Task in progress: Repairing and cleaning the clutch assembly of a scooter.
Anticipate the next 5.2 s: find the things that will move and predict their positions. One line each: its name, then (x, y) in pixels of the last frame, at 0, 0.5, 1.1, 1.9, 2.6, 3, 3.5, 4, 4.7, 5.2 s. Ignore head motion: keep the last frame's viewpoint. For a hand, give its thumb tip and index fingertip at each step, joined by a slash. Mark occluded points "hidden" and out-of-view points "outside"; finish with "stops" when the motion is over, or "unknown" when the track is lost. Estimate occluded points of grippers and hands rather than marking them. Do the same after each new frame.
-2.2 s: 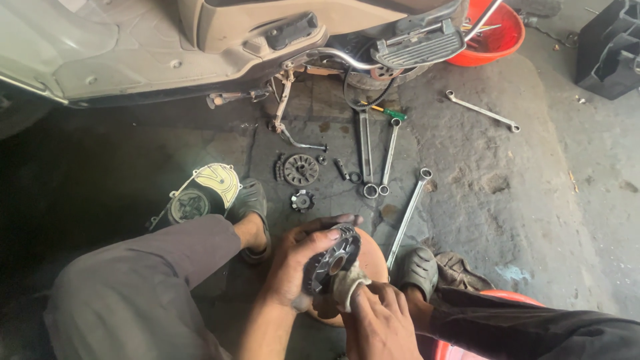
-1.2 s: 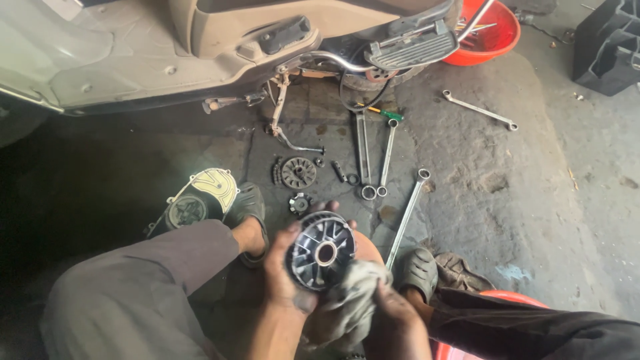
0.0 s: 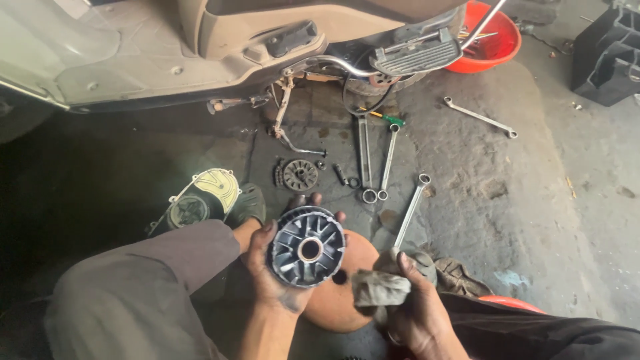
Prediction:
round ribbed metal variator pulley: (308, 248) (310, 249) (320, 249) (333, 255) (312, 246) (325, 252) (327, 263) (329, 268) (325, 255) (338, 276)
dirty off-white cleaning rag: (381, 290) (362, 254) (360, 290) (350, 287) (430, 243) (403, 256) (354, 269) (365, 270) (404, 265) (378, 272)
left hand: (266, 224)/(306, 196) (271, 226)/(307, 199) (280, 225)/(317, 199) (319, 236)/(340, 214) (273, 214)/(309, 198) (300, 221)/(333, 204) (340, 237)/(350, 223) (330, 236)/(348, 226) (296, 215)/(336, 208) (337, 237)/(361, 239)
right hand: (403, 258)/(383, 259) (379, 286)/(364, 264) (387, 271)/(366, 268) (334, 322)/(337, 297) (413, 261)/(413, 252) (390, 274)/(396, 255) (351, 306)/(345, 286) (354, 291)/(354, 277) (386, 280)/(389, 256) (351, 299)/(363, 293)

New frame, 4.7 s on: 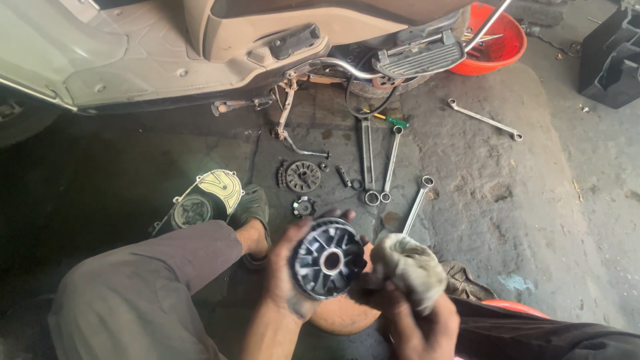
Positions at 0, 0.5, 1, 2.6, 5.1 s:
round ribbed metal variator pulley: (328, 259) (341, 281) (349, 275) (341, 257) (342, 253)
dirty off-white cleaning rag: (407, 270) (380, 277) (404, 292) (369, 275) hidden
left hand: (300, 219)/(340, 213) (341, 241)/(365, 243) (337, 230)/(366, 238) (325, 224)/(353, 216) (332, 222)/(355, 211)
right hand: (389, 285)/(392, 261) (353, 303)/(365, 297) (399, 278)/(391, 271) (327, 324)/(339, 292) unknown

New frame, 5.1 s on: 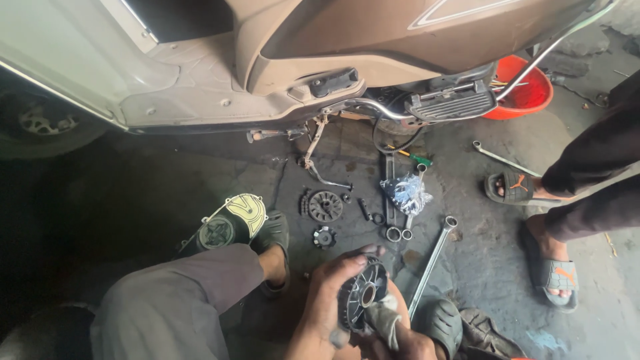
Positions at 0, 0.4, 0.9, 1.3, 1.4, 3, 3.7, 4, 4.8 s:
round ribbed metal variator pulley: (364, 293) (356, 292) (361, 297) (348, 287) (345, 290) (354, 299) (373, 313) (352, 286) (361, 294)
dirty off-white cleaning rag: hidden (409, 316) (387, 319) (370, 353) (378, 350) (377, 334) (368, 344) (364, 340) (354, 328)
left hand: (356, 260)/(378, 251) (336, 254)/(369, 246) (355, 264)/(378, 255) (319, 256)/(360, 241) (308, 260)/(353, 239) (314, 272)/(353, 249) (370, 287)/(392, 279) (317, 259)/(355, 241) (341, 279)/(366, 256)

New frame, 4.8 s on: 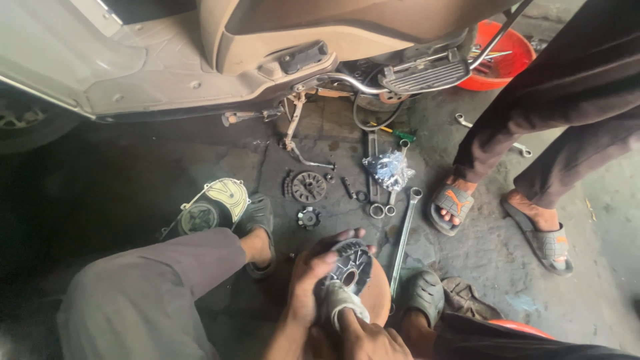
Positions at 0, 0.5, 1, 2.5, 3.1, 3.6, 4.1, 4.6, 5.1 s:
round ribbed metal variator pulley: (346, 270) (335, 273) (354, 272) (338, 269) (353, 277) (327, 267) (340, 276) (317, 265) (324, 269)
dirty off-white cleaning rag: (343, 304) (342, 316) (352, 288) (379, 304) (373, 303) (416, 281) (374, 284) (417, 279) (348, 294)
left hand: (325, 256)/(350, 233) (297, 246)/(330, 232) (333, 256)/(358, 238) (307, 240)/(340, 224) (345, 267)/(367, 246) (298, 237)/(333, 223) (329, 245)/(355, 235) (293, 228)/(334, 227) (318, 243)/(339, 232)
right hand: (317, 337)/(343, 308) (308, 341)/(318, 297) (319, 323)/(349, 291) (424, 285)/(389, 272) (375, 294)/(365, 272) (445, 281)/(427, 271) (364, 319)/(359, 278) (420, 299)/(425, 272) (336, 335)/(333, 304)

